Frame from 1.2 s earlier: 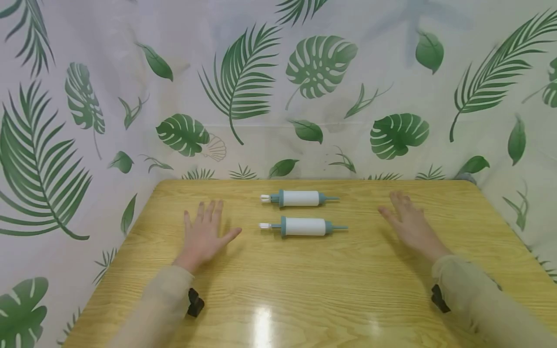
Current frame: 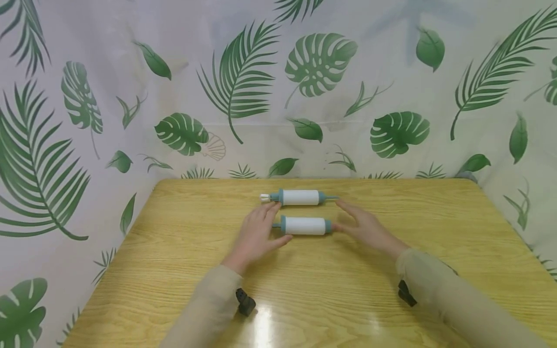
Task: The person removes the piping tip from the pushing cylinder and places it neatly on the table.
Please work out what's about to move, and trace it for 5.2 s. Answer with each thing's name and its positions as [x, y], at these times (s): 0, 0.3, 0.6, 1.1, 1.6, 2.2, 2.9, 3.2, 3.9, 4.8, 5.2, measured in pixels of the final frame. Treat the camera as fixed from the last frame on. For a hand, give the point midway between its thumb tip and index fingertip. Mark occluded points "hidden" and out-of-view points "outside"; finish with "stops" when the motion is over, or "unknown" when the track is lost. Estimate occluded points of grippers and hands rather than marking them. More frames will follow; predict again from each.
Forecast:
left hand: [294, 215] [303, 218] [308, 219] [312, 221] [311, 222] [311, 221] [309, 221] [310, 223] stops
right hand: [338, 209] [333, 216] [330, 220] [329, 223] [329, 223] [330, 219] [331, 217] [332, 217] [333, 221] [336, 223] [337, 223]

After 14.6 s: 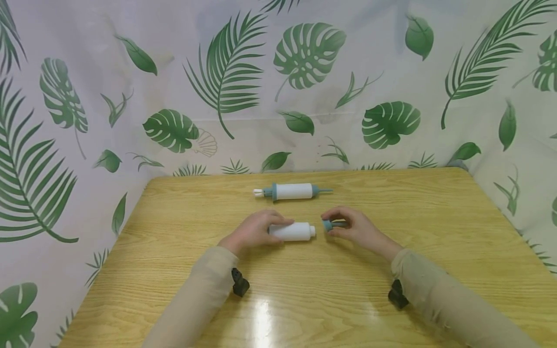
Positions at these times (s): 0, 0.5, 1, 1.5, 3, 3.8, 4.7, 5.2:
teal screw collar: [327, 225] [326, 226] [323, 226] [320, 227] [314, 225] stops
long teal piping tip: [339, 224] [337, 225] [334, 225] [332, 226] [325, 225] [318, 225] stops
left hand: [296, 227] [299, 224] [302, 225] [303, 224] [318, 225] [311, 222] stops

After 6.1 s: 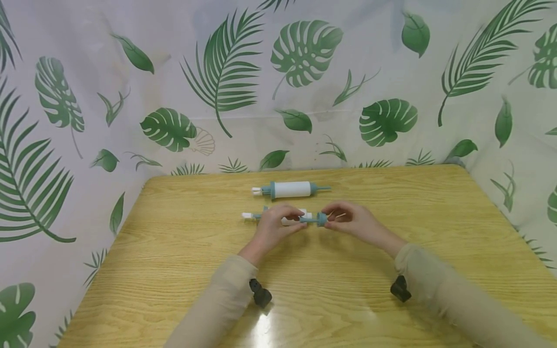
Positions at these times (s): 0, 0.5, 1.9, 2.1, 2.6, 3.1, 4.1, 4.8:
teal screw collar: [322, 219] [341, 213] [347, 221] stops
long teal piping tip: [310, 220] [318, 211] [327, 219] [328, 219] [326, 210] stops
left hand: [311, 216] [319, 209] [329, 215] [329, 216] [323, 207] [301, 194] [292, 187] [291, 181]
right hand: [328, 214] [345, 208] [349, 214] [349, 214] [345, 210] [336, 202] [315, 186] [315, 180]

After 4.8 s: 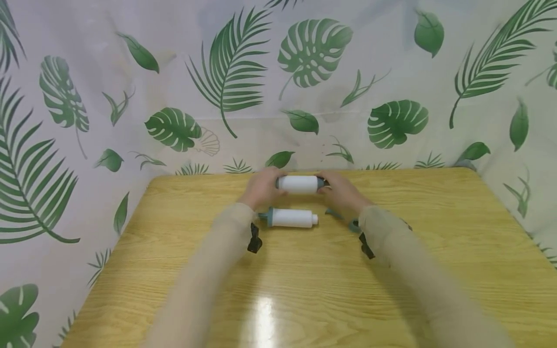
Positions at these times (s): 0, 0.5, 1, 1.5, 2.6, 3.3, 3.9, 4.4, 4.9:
white and teal icing syringe: [298, 185] [296, 180] [294, 188] [297, 190] [295, 191] [293, 192] stops
left hand: [296, 182] [294, 180] [294, 188] [297, 190] [295, 191] [296, 192] [297, 195] stops

